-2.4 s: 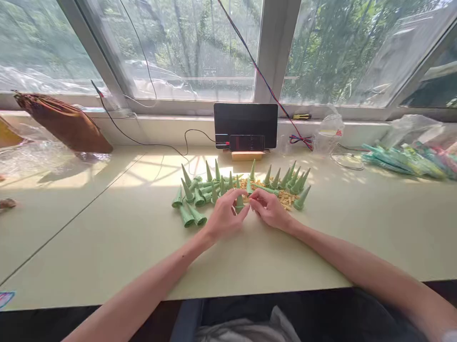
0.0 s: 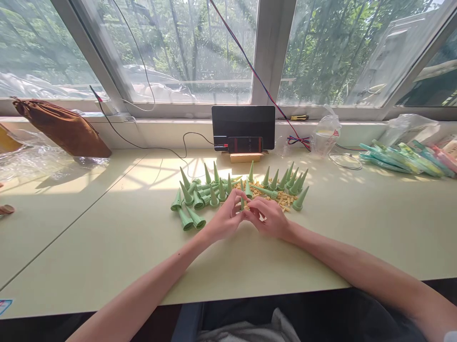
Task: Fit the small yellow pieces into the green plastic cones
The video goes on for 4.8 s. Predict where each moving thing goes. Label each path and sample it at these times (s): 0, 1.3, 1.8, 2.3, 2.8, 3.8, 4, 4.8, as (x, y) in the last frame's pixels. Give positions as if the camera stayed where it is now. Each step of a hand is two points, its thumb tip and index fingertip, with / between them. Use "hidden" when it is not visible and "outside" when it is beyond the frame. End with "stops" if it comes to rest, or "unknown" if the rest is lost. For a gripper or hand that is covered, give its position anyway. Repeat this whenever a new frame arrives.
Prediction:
green plastic cone: (242, 204) (241, 203) (240, 199) (245, 211) (254, 207) (270, 177) stops
left hand: (252, 210)/(249, 204) (253, 207)/(247, 201) (252, 206)/(245, 189) (254, 221)/(251, 191) (258, 222)/(254, 199) (252, 225)/(258, 226) (261, 196)/(265, 195) (255, 189)/(256, 192)
right hand: (248, 212)/(248, 214) (251, 206)/(251, 210) (252, 204)/(251, 205) (251, 200)/(252, 202) (257, 201)/(261, 208) (272, 182)/(268, 180) (278, 179)/(273, 175) (274, 180)/(268, 176)

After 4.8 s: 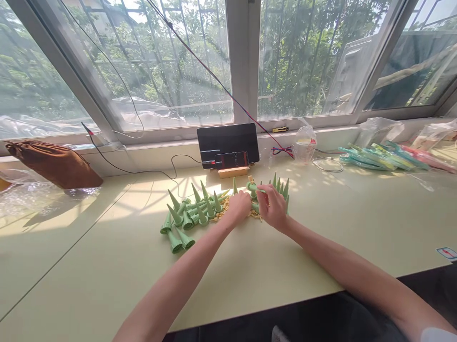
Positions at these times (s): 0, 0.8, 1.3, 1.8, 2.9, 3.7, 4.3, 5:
green plastic cone: (256, 188) (249, 195) (249, 199) (245, 196) hidden hidden (248, 203) (245, 199)
left hand: (246, 202)/(248, 205) (242, 216)/(247, 218) (240, 218)/(247, 222) unknown
right hand: (259, 193)/(255, 190) (253, 193)/(250, 192) (250, 193)/(248, 195) (252, 192)/(251, 186) (245, 204)/(242, 197) (245, 204)/(243, 199) (257, 203)/(249, 204) (257, 202)/(251, 203)

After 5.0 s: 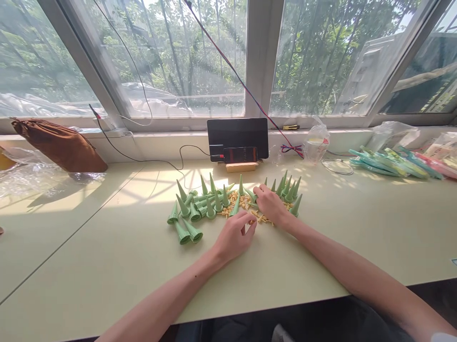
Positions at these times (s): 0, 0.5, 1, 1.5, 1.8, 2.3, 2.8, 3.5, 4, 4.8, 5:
green plastic cone: (251, 195) (253, 192) (255, 189) (255, 183) (253, 181) (254, 186) (256, 192) stops
green plastic cone: (236, 206) (235, 206) (236, 206) (236, 206) (236, 206) (235, 207) (235, 208) (235, 207) (236, 212) (237, 214) (238, 217)
left hand: (254, 224)/(256, 227) (253, 223)/(255, 226) (252, 224)/(255, 226) (252, 223)/(256, 226) (253, 223)/(257, 227) (254, 224)/(258, 227) (254, 225)/(258, 227) (253, 222)/(257, 222) (244, 213)/(243, 208) (245, 215)/(245, 209) (247, 216)/(247, 209)
right hand: (263, 198)/(257, 199) (261, 198)/(256, 197) (262, 197)/(254, 195) (265, 200)/(248, 192) (261, 200)/(248, 190) (261, 198)/(247, 188) (262, 197)/(249, 190) (258, 195)/(251, 185) (247, 210)/(242, 211) (247, 214)/(243, 216) (248, 210)/(245, 212)

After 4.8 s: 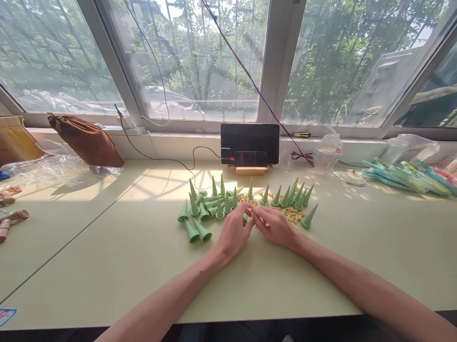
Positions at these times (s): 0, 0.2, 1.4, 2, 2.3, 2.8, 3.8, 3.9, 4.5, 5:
green plastic cone: (251, 191) (251, 191) (250, 179) (249, 229) (250, 228) (251, 223) (236, 201) stops
left hand: (253, 219)/(254, 213) (255, 220)/(256, 212) (251, 191)/(259, 186) (249, 219)/(255, 218) (252, 220)/(255, 205) (254, 222)/(253, 217) (241, 206)/(240, 203) stops
right hand: (256, 218)/(251, 220) (257, 214)/(254, 216) (261, 211)/(256, 212) (260, 223)/(259, 224) (257, 222)/(260, 227) (257, 216)/(257, 222) (257, 219)/(252, 221) (257, 219)/(251, 221) (256, 221)/(250, 224) (255, 221)/(251, 225)

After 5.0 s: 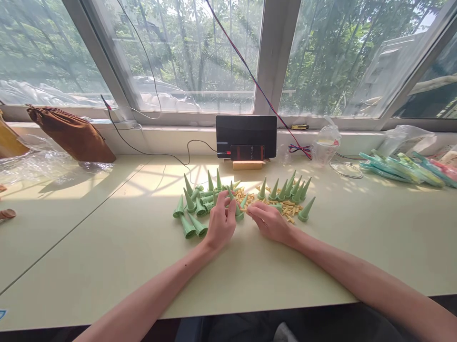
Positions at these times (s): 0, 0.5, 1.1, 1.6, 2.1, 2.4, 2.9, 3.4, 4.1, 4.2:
green plastic cone: (231, 197) (234, 198) (238, 207) (238, 207) (240, 208) (240, 210) (241, 208) (245, 204) stops
left hand: (236, 200)/(236, 198) (240, 202)/(239, 198) (243, 206)/(242, 204) (245, 211)/(244, 205) (246, 210)/(245, 207) (245, 210)/(245, 207) (246, 211)/(247, 207) (249, 213)/(250, 207) stops

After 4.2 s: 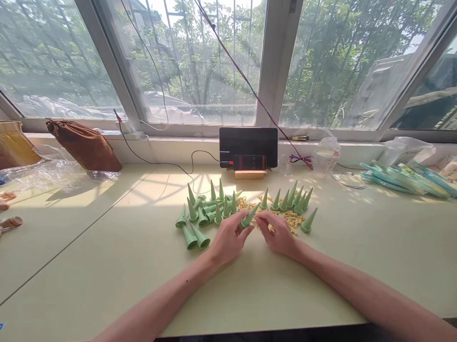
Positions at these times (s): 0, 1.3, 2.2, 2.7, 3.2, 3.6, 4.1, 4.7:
left hand: (253, 226)/(253, 215) (253, 225)/(253, 216) (258, 236)/(256, 221) (257, 236)/(255, 225) (256, 237)/(253, 228) (256, 233)/(255, 219) (255, 236)/(259, 220) (254, 241)/(258, 229)
right hand: (260, 220)/(257, 224) (258, 222)/(256, 227) (257, 228)/(256, 232) (257, 226)/(256, 227) (258, 225)/(255, 228) (258, 226)/(268, 238) (258, 227)/(269, 240) (258, 230)/(269, 242)

